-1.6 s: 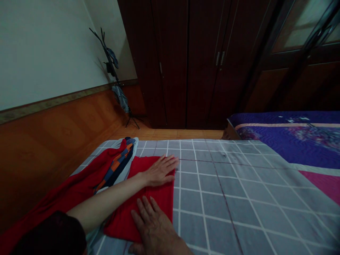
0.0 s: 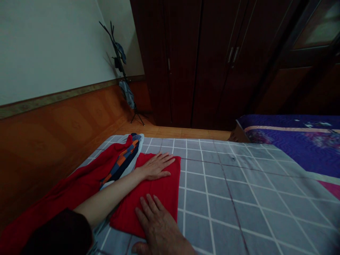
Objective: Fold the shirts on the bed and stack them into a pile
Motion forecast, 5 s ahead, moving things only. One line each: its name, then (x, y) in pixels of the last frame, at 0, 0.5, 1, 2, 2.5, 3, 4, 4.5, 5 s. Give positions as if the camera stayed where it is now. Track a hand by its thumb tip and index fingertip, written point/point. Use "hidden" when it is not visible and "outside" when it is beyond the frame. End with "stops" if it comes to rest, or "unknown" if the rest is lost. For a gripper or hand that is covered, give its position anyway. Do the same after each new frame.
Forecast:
plain red folded shirt: (150, 191) (150, 191) (150, 191) (148, 196) (144, 201) outside outside (313, 243) (314, 253)
left hand: (170, 175)/(175, 160) (144, 177)/(149, 163) (126, 206)/(131, 188) (123, 201)/(122, 188) unknown
right hand: (131, 251)/(136, 209) (130, 253)/(136, 210) (128, 250)/(135, 208) (175, 219)/(176, 205) (162, 230)/(160, 226) unknown

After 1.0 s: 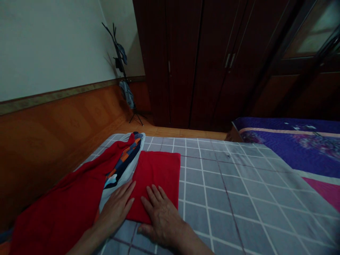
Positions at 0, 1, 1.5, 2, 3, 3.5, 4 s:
plain red folded shirt: (151, 183) (152, 188) (151, 189) (260, 235) (307, 238) (290, 221) (291, 229)
left hand: (131, 198)/(135, 182) (128, 194)/(126, 182) unknown
right hand: (137, 231)/(141, 197) (177, 207)/(177, 196) (166, 214)/(164, 211) outside unknown

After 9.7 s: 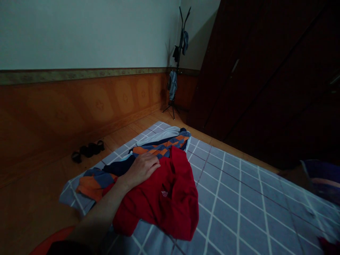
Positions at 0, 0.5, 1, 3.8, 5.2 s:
red printed T-shirt: (162, 193) (157, 193) (184, 206) (224, 229) (222, 203)
left hand: (160, 164)/(158, 167) (206, 252)/(202, 246) (149, 231)/(161, 203) (182, 188)/(182, 188) (205, 154)/(202, 146)

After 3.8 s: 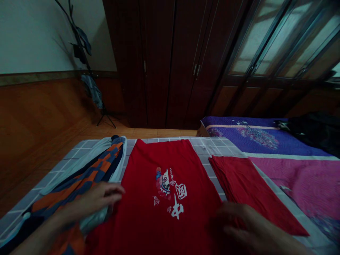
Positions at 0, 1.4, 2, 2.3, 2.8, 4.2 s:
red printed T-shirt: (165, 198) (167, 177) (167, 179) stops
left hand: (120, 197)/(123, 196) (140, 148)/(138, 142) (139, 147)/(139, 143) (136, 146)/(135, 139) (134, 151)/(133, 142) (144, 154)/(142, 146)
right hand: (225, 225)/(216, 217) (191, 143)/(190, 141) (190, 144)/(186, 141) (191, 142)/(188, 138) (190, 144)/(186, 140) (177, 152)/(179, 143)

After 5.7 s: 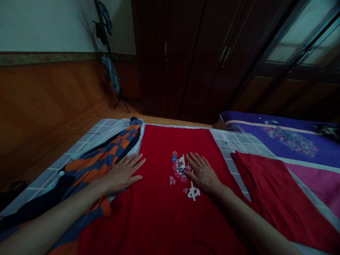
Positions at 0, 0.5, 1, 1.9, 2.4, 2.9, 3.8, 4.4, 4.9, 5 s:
red printed T-shirt: (175, 195) (169, 201) (174, 204) (185, 206) (191, 208) (190, 205) (195, 204) (177, 190) (179, 190) (181, 191)
left hand: (143, 177)/(147, 161) (124, 209)/(125, 191) (116, 196)/(110, 200) unknown
right hand: (186, 173)/(186, 158) (159, 203)/(161, 179) outside outside outside outside (236, 227)/(226, 210) outside outside (305, 253)/(306, 251)

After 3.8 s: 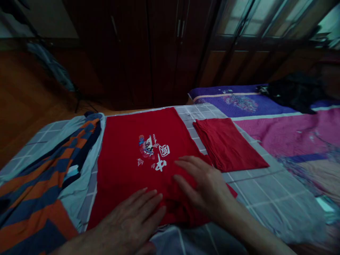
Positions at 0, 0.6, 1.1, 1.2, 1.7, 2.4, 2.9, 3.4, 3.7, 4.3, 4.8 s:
red printed T-shirt: (146, 170) (144, 167) (144, 166) (144, 166) (143, 167) (143, 167) (143, 168) (143, 168) (143, 168) (143, 168) (139, 167)
left hand: (153, 249)/(169, 212) (177, 232)/(194, 215) (178, 237)/(198, 219) (178, 240)/(200, 222) (181, 205)/(193, 197) (186, 224)/(197, 205) (188, 229)/(200, 208) (187, 228)/(198, 207) (187, 228)/(198, 206) (188, 228)/(198, 207) (179, 200)/(193, 198)
right hand: (179, 174)/(174, 165) (222, 186)/(227, 195) (239, 176)/(239, 178) (232, 173)/(234, 172) (205, 202)/(199, 188) (228, 207)/(222, 201) (190, 182)/(188, 165) (188, 160)/(187, 155) (190, 156)/(190, 153) (188, 160)/(188, 148) (207, 224)/(198, 218)

